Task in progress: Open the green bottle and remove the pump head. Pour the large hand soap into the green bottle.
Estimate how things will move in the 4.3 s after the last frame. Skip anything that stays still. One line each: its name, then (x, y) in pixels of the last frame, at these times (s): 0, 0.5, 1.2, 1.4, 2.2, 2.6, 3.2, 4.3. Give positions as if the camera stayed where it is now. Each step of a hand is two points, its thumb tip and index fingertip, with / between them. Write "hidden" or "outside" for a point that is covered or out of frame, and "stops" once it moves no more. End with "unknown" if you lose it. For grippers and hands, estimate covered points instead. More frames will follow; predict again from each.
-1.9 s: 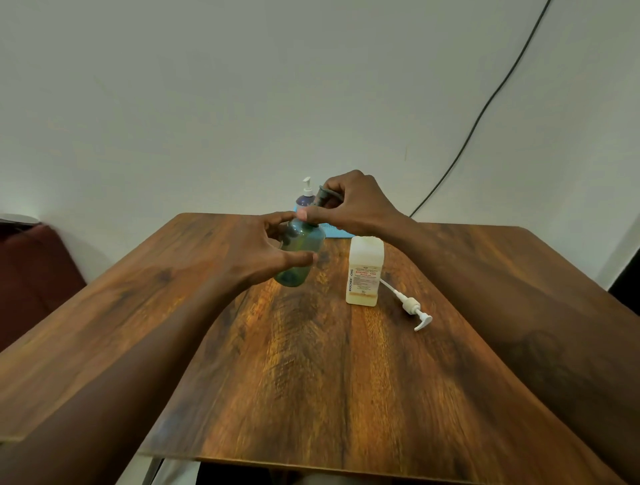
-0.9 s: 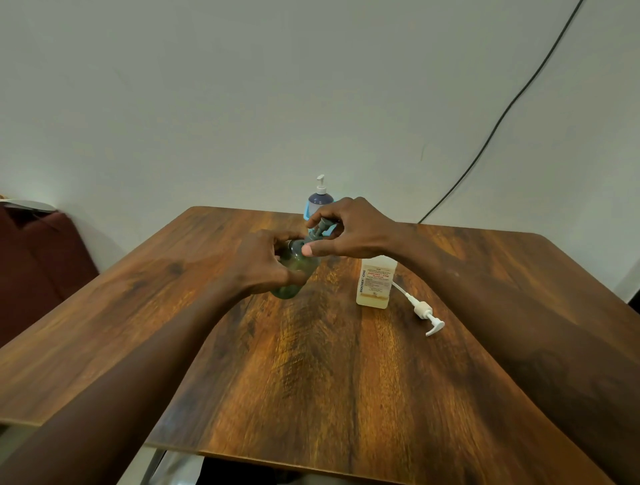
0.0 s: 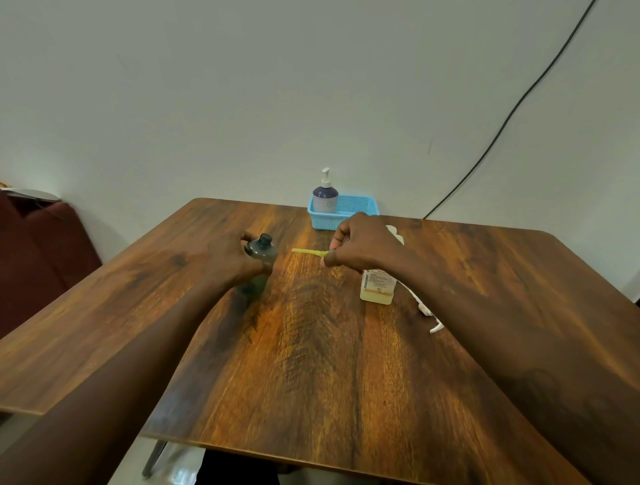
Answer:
green translucent bottle: (257, 264) (287, 270) (313, 264) (329, 253) (344, 253) (347, 257) stops
dark green pump head with yellow tube: (330, 256) (326, 314) (347, 305) stops
large white hand soap bottle: (379, 280) (379, 280) (379, 280) (379, 280) (395, 250) (404, 223) (406, 217) (416, 209)
left hand: (271, 269)/(257, 239) (301, 274)/(281, 242) (323, 268)/(306, 233) (343, 258)/(324, 220) (359, 257)/(343, 218) (358, 261)/(345, 221) (363, 260)/(349, 220) (364, 259)/(348, 219)
right hand: (324, 261)/(334, 254) (312, 306)/(330, 304) (346, 255)/(358, 254) (361, 241)/(376, 222) (366, 260)/(389, 227) (373, 239)/(392, 209) (382, 238)/(389, 201) (392, 233)/(387, 195)

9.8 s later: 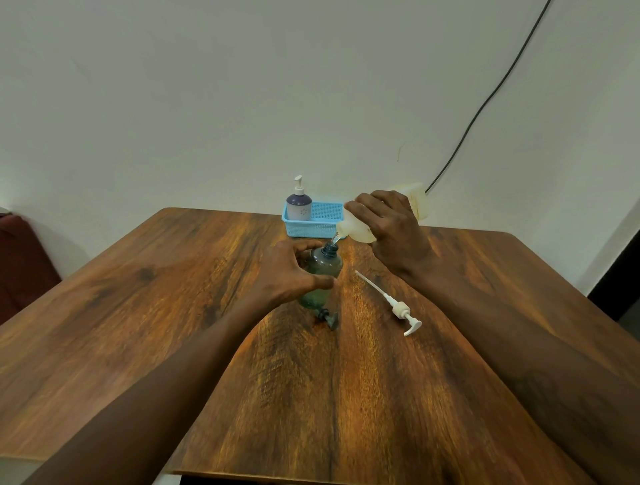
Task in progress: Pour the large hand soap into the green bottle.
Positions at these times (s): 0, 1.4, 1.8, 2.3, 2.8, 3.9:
large white hand soap bottle: (383, 213) (381, 213) (379, 214) (376, 215) (375, 213) (363, 244)
right hand: (370, 233)/(356, 202) (368, 236)/(353, 209) (368, 238)/(352, 212) (366, 236)/(349, 212) (368, 232)/(345, 214) (346, 262)/(350, 220)

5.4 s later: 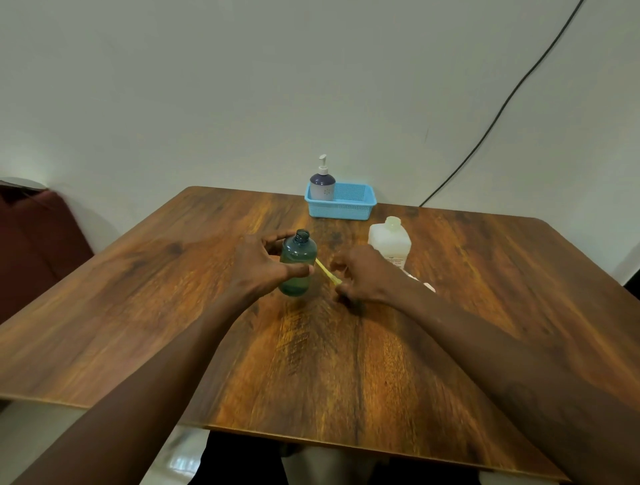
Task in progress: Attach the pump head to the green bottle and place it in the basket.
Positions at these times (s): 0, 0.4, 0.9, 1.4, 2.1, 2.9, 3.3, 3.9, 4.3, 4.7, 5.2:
green translucent bottle: (297, 264) (288, 266) (287, 261) (287, 261) (307, 260) (323, 250) (324, 247) (325, 240) (324, 240) (329, 234) (333, 225)
dark green pump head with yellow tube: (340, 287) (339, 285) (363, 210) (367, 210) (321, 220) (327, 195) (332, 195) (334, 188) (331, 193) (337, 190) (340, 179)
left hand: (310, 269)/(295, 231) (302, 272)/(286, 234) (300, 266)/(282, 229) (301, 268)/(285, 231) (321, 264)/(305, 225) (338, 244)/(318, 210) (339, 243)/(317, 213) (340, 237)/(321, 205) (339, 238)/(319, 204) (345, 232)/(331, 205) (350, 220)/(330, 194)
right hand: (334, 286)/(331, 271) (335, 295)/(333, 282) (358, 203)/(351, 204) (359, 202)/(356, 209) (323, 231)/(313, 197) (316, 206)/(319, 190) (309, 205)/(329, 175) (319, 205)/(329, 164) (319, 214)/(340, 181) (323, 203)/(348, 182) (328, 195)/(348, 176)

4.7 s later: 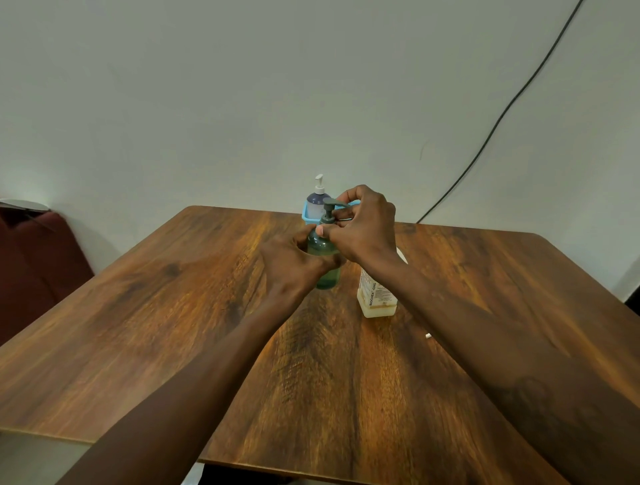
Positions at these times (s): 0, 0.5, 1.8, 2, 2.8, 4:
green translucent bottle: (323, 257) (327, 248) (349, 201) (350, 202) (352, 209) (352, 209)
dark green pump head with yellow tube: (329, 214) (333, 203) (352, 175) (354, 178) (354, 190) (354, 190)
left hand: (339, 255)/(324, 227) (344, 242)/(324, 217) (360, 201)/(349, 192) (361, 206)/(345, 192) (325, 221)/(324, 219) (361, 221)/(356, 218)
right hand: (316, 227)/(341, 205) (321, 218)/(341, 199) (347, 186)/(351, 181) (348, 189)/(352, 186) (349, 226)/(360, 221) (388, 237)/(385, 231)

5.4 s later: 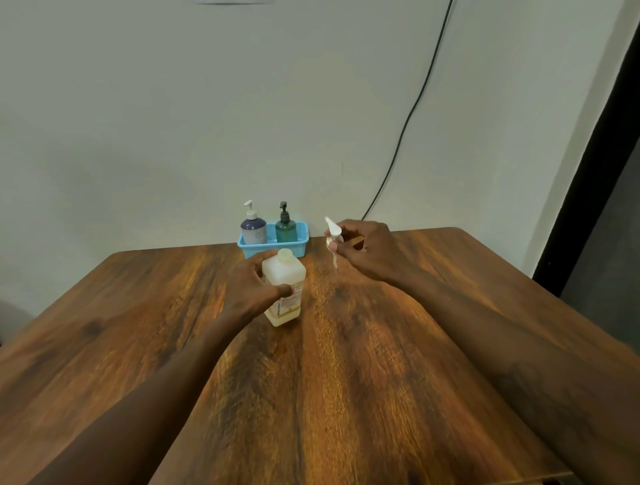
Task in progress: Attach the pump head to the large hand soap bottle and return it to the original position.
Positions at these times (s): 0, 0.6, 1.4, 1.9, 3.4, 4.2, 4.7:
large white hand soap bottle: (284, 288) (280, 290) (310, 261) (312, 258) (305, 256) (305, 248) (309, 248)
white pump head with tube: (334, 240) (328, 184) (309, 203) (316, 202) (310, 204) (303, 196) (305, 194)
left hand: (291, 286)/(272, 252) (291, 286)/(272, 252) (318, 244)/(291, 212) (322, 243)/(297, 210) (317, 240)/(297, 208) (314, 233)/(290, 204) (311, 237)/(293, 207)
right hand: (332, 238)/(328, 228) (332, 179)/(331, 174) (308, 212)/(306, 196) (301, 207)/(317, 198) (312, 191)/(302, 195) (303, 197)/(296, 189) (296, 198)/(295, 195)

